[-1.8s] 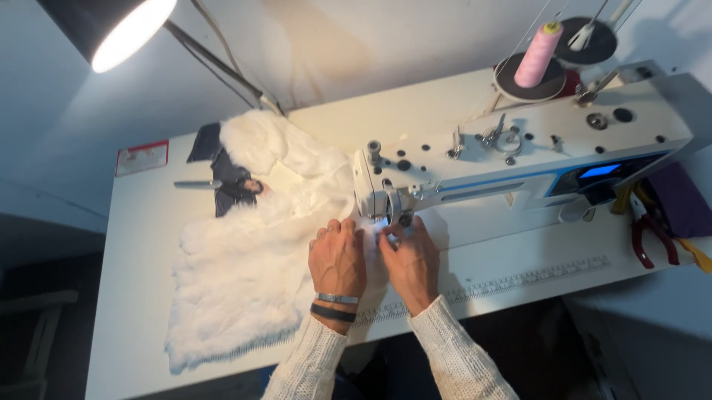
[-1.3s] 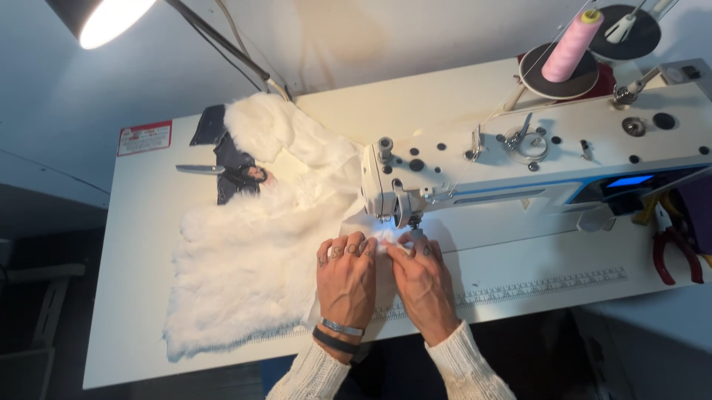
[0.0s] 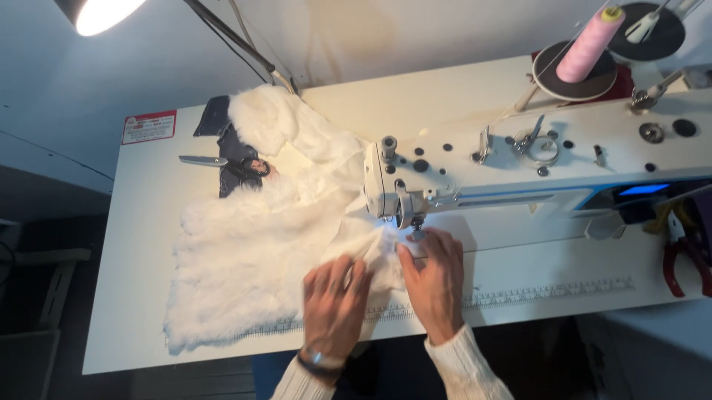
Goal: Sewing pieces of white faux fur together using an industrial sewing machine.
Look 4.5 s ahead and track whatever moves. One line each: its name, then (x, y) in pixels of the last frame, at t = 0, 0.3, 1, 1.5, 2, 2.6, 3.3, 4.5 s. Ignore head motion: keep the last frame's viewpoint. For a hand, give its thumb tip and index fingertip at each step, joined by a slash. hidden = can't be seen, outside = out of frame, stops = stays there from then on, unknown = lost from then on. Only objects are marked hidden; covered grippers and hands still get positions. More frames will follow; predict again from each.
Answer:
left hand: (374, 274)/(362, 259) (332, 280)/(325, 273) (393, 245)/(379, 240) (370, 231)/(369, 234) (370, 245)/(379, 236) (382, 223)/(380, 220) (384, 230)/(378, 223) (390, 249)/(394, 232)
right hand: (399, 251)/(410, 240) (393, 267)/(407, 256) (401, 228)/(408, 237) (393, 233)/(405, 234) (391, 233)/(403, 240) (400, 237)/(413, 237) (391, 230)/(401, 236) (396, 254)/(400, 253)

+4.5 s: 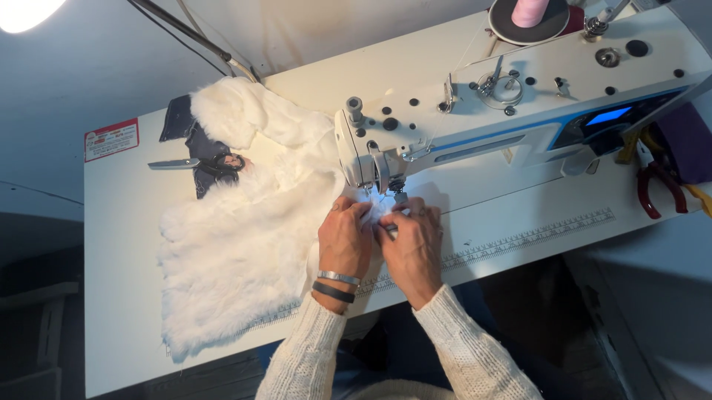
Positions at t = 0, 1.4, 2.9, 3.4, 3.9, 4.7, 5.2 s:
left hand: (370, 224)/(371, 207) (401, 246)/(378, 219) (388, 247)/(384, 248) (393, 252)/(389, 254) (393, 251)/(391, 253) (393, 242)/(393, 248) (390, 240)/(392, 248)
right hand: (376, 227)/(381, 226) (391, 209)/(388, 196) (372, 210)/(366, 205) (377, 207)/(373, 198) (374, 211)/(366, 204) stops

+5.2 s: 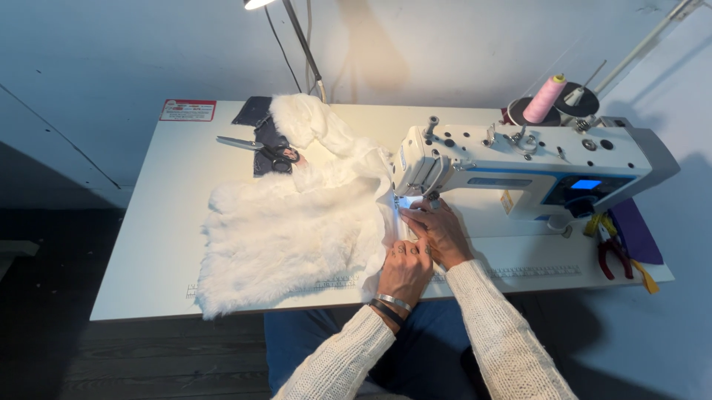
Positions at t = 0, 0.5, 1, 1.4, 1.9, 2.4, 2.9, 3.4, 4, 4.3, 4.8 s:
large white faux fur panel with fabric band: (311, 222) (312, 222) (314, 219) (318, 216) (328, 195) (347, 180) (339, 180) (315, 200) (305, 211) (306, 208) (304, 199)
left hand: (417, 243)/(415, 253) (415, 245)/(415, 248) (418, 239)/(419, 239) (330, 251)/(327, 231) (266, 226)/(279, 203) (379, 230)/(397, 223) (386, 238)/(405, 230) (371, 253)/(395, 234) (369, 250)/(395, 236) (370, 247)/(395, 233) (369, 237)/(392, 222)
right hand: (402, 220)/(400, 216) (440, 212)/(437, 210) (436, 216)/(436, 217) (426, 245)/(428, 231) (400, 267)/(411, 244) (393, 261)/(396, 243) (406, 259)/(408, 234) (408, 257)/(404, 237) (407, 261)/(403, 241) (407, 257)/(403, 238) (406, 245)/(399, 226)

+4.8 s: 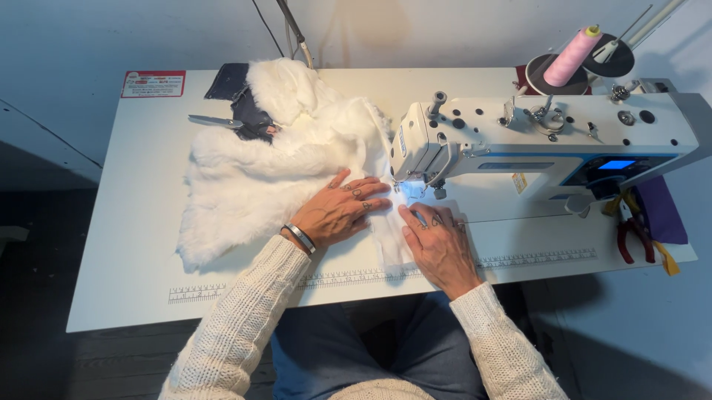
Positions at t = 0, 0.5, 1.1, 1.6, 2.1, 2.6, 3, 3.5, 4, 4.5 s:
large white faux fur panel with fabric band: (291, 183) (295, 166) (298, 161) (297, 164) (296, 160) (294, 157) (295, 158) (302, 151) (294, 157) (303, 162)
long white faux fur strip: (281, 89) (281, 89) (281, 89) (281, 89) (281, 89) (281, 89) (281, 89) (275, 84) (98, 101) (185, 260)
left hand: (366, 219)/(391, 203) (366, 210)/(384, 194) (368, 205)/(389, 189) (351, 201)/(382, 191) (351, 202)/(382, 190) (360, 208)/(384, 182) (379, 199)/(384, 183) (254, 90)/(255, 77) (71, 143)/outside (76, 277)/(23, 224)
right hand: (406, 229)/(399, 208) (405, 224)/(398, 203) (522, 227)/(527, 211) (540, 228)/(566, 212) (541, 227)/(568, 209) (537, 224)/(568, 208) (384, 258)/(407, 219) (412, 232)/(409, 214) (368, 248)/(379, 216) (243, 321)/(231, 310)

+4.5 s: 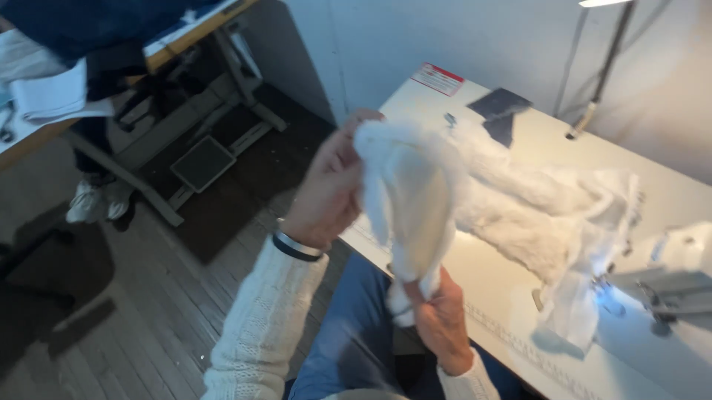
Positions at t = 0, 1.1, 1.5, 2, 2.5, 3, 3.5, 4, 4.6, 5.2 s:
large white faux fur panel with fabric band: (532, 217) (532, 217) (532, 217) (532, 217) (530, 191) (515, 184) (522, 187) (521, 185) (522, 185) (551, 200)
long white faux fur strip: (412, 206) (431, 232) (436, 237) (426, 230) (425, 229) (408, 226) (443, 247) (454, 251) (467, 247) (451, 240)
left hand: (379, 169)/(379, 121) (347, 181)/(365, 148) (386, 218)/(402, 199) (492, 308)/(510, 298) (483, 320)/(515, 314) (499, 281)/(521, 265) (554, 302)/(554, 292) (535, 337)/(560, 312) (477, 316)/(508, 292) (537, 320)/(568, 300)
right hand: (404, 278)/(399, 264) (548, 308)/(539, 281) (536, 334)/(559, 312) (569, 324)/(583, 303) (544, 292)/(584, 284) (612, 301)/(630, 308) (632, 301)/(647, 310) (626, 303)/(635, 322) (622, 301)/(639, 306) (586, 338)/(618, 317)

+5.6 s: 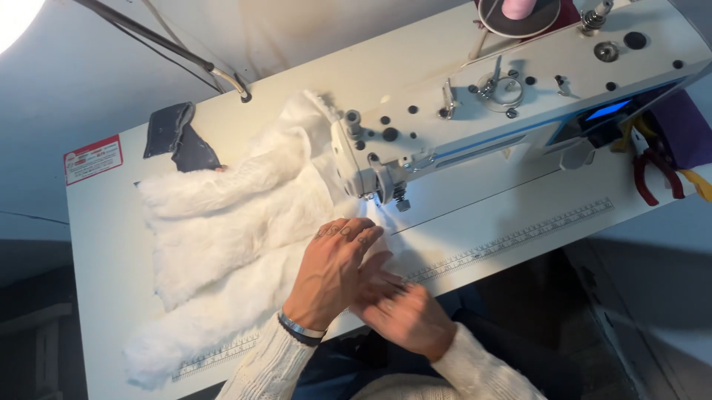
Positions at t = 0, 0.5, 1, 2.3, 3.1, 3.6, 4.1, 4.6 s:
long white faux fur strip: (245, 302) (266, 288) (265, 294) (264, 294) (266, 297) (267, 305) stops
left hand: (386, 256)/(382, 232) (338, 227)/(339, 220) (393, 216)/(365, 209) (368, 231)/(374, 212) (373, 239)/(384, 221) (387, 269)/(376, 230) (378, 262)/(383, 242) (378, 262)/(385, 246)
right hand: (357, 304)/(364, 309) (406, 226)/(405, 224) (394, 254)/(394, 237) (390, 259)/(383, 235) (380, 253)/(371, 232) (400, 267)/(400, 245) (398, 249)/(403, 238) (393, 250)/(396, 243)

